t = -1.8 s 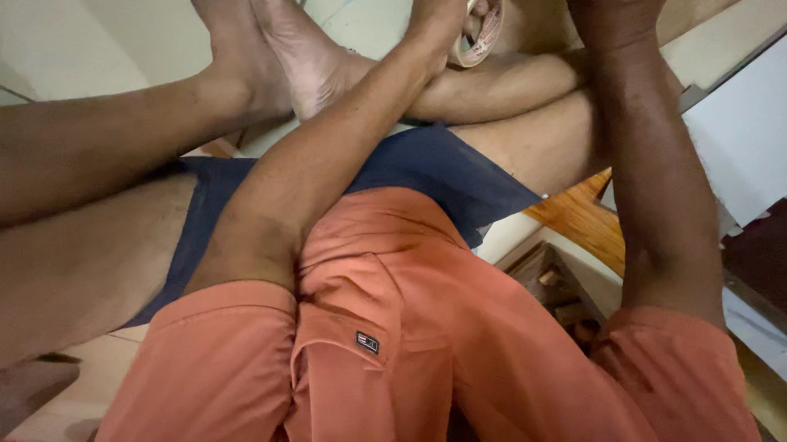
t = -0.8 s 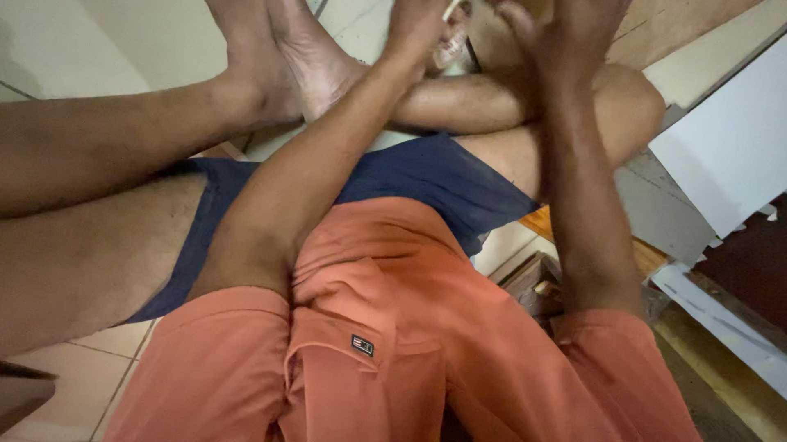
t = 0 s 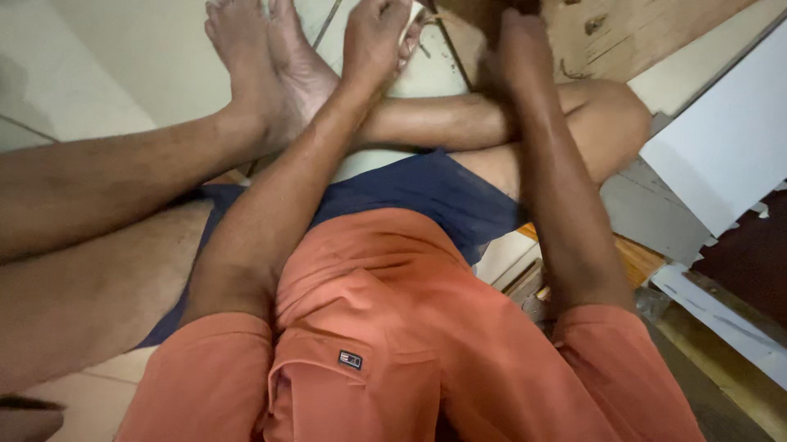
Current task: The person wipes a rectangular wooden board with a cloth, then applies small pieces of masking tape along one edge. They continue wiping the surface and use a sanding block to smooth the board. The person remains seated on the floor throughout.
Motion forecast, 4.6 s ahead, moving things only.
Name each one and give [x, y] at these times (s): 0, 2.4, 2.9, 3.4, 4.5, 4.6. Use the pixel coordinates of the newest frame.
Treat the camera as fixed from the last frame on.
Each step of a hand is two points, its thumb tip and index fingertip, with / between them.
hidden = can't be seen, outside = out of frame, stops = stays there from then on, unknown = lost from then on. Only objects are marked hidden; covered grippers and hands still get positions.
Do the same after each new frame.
thin masking tape roll: [411, 32] [475, 37] [485, 42] [460, 6] [457, 10] outside
left hand: outside/[413, 16] outside outside/[495, 1] [468, 15]/outside outside outside
right hand: [491, 45]/[506, 25] outside unknown

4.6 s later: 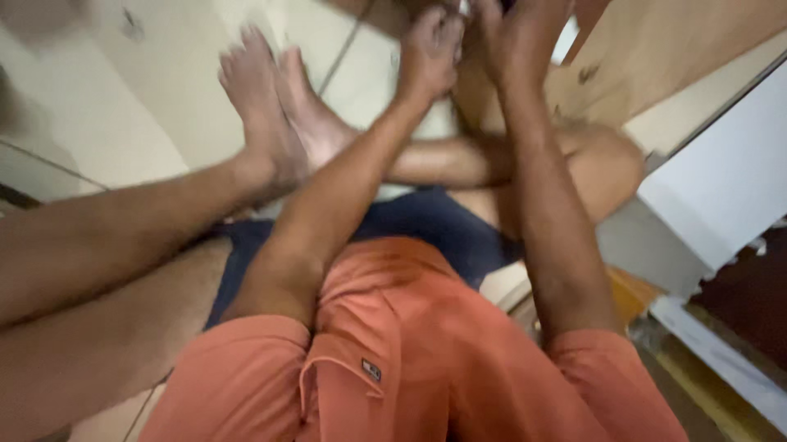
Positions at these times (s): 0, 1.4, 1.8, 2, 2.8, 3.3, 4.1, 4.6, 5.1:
thin masking tape roll: [457, 34] [425, 33] [425, 28] [428, 28] [424, 32] [424, 42] outside outside outside
left hand: [463, 13]/[462, 29] [431, 38]/outside [439, 20]/outside outside/[435, 3] outside/[430, 3] outside outside outside outside
right hand: outside [468, 19]/outside outside outside outside outside outside outside outside

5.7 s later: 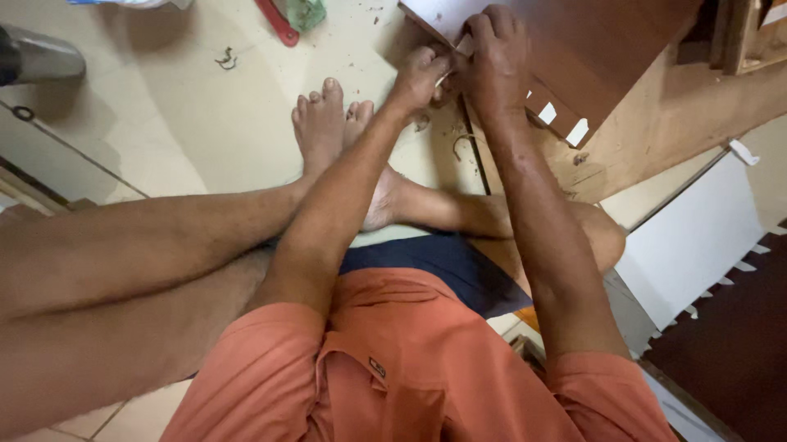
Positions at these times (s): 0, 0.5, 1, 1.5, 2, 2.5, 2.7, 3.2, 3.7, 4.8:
thin masking tape roll: [439, 86] [434, 93] [445, 73] [438, 48] [428, 65] [434, 50] [436, 55] [439, 86] [416, 34] [415, 27]
left hand: [451, 57]/[456, 63] [435, 56]/[442, 59] [452, 70]/[450, 24] [442, 29]/[434, 33] [441, 43]/[432, 37] [445, 27]/[439, 38] [441, 33]/[445, 34] [435, 34]/[442, 42] [422, 36]/outside [425, 8]/[422, 11]
right hand: [463, 55]/[471, 28] [468, 39]/[471, 32] [459, 54]/[461, 48] [456, 13]/[466, 14] [452, 22]/[470, 16] [455, 28]/[463, 5] [444, 37]/[458, 2] [452, 25]/[457, 12] [437, 22]/outside outside

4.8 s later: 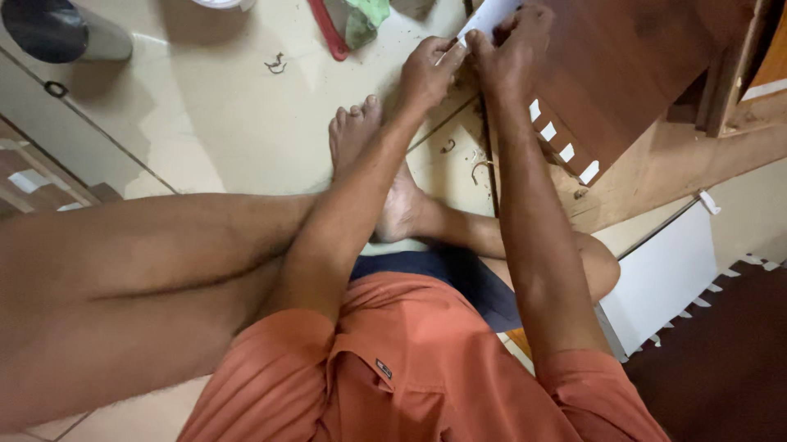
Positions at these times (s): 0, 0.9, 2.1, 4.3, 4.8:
thin masking tape roll: [448, 59] [442, 69] [398, 87] stops
dark brown wooden board: [600, 52] [600, 52] [579, 52] [695, 46] [678, 48]
green cloth: [364, 17] [364, 17] outside outside outside
left hand: [463, 44]/[456, 46] [453, 42]/[461, 48] outside [584, 122]/[599, 96] [611, 121]/[633, 88]
right hand: [472, 35]/[502, 25] [462, 43]/[475, 19] [576, 115]/[644, 97] [617, 124]/[596, 97] [605, 108]/[585, 94]

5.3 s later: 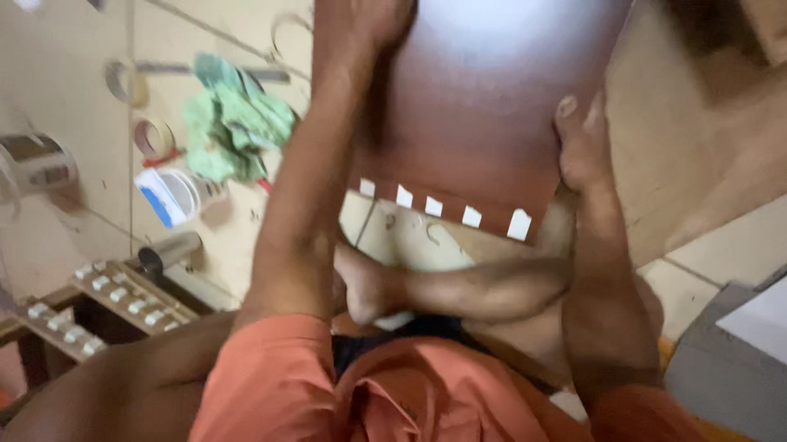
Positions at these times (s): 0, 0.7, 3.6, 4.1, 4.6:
dark brown wooden board: [473, 74] [455, 67] [436, 131] [445, 107] [456, 67]
left hand: outside [318, 21]/[315, 18] unknown
right hand: [568, 97]/[585, 59] [555, 105]/[585, 64] [561, 115]/[585, 82] [575, 117]/[582, 73] [560, 100]/[582, 52]

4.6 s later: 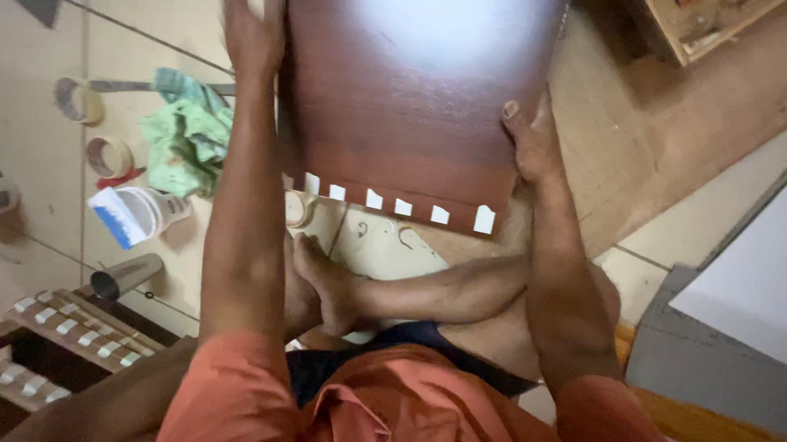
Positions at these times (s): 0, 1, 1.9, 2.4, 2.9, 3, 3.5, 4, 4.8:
dark brown wooden board: [412, 74] [449, 107] [427, 136] stops
green cloth: [188, 138] [188, 138] hidden hidden [282, 158] [289, 168] [334, 207] [324, 195] [307, 177]
left hand: outside [402, 159]/[374, 132] unknown
right hand: [508, 105]/[524, 64] [594, 69]/[617, 26] [386, 253]/[376, 223] [340, 206]/[334, 161] [416, 202]/[409, 180] [427, 177]/[423, 148] [415, 169]/[407, 136] [414, 168]/[407, 131] [432, 167]/[437, 124]

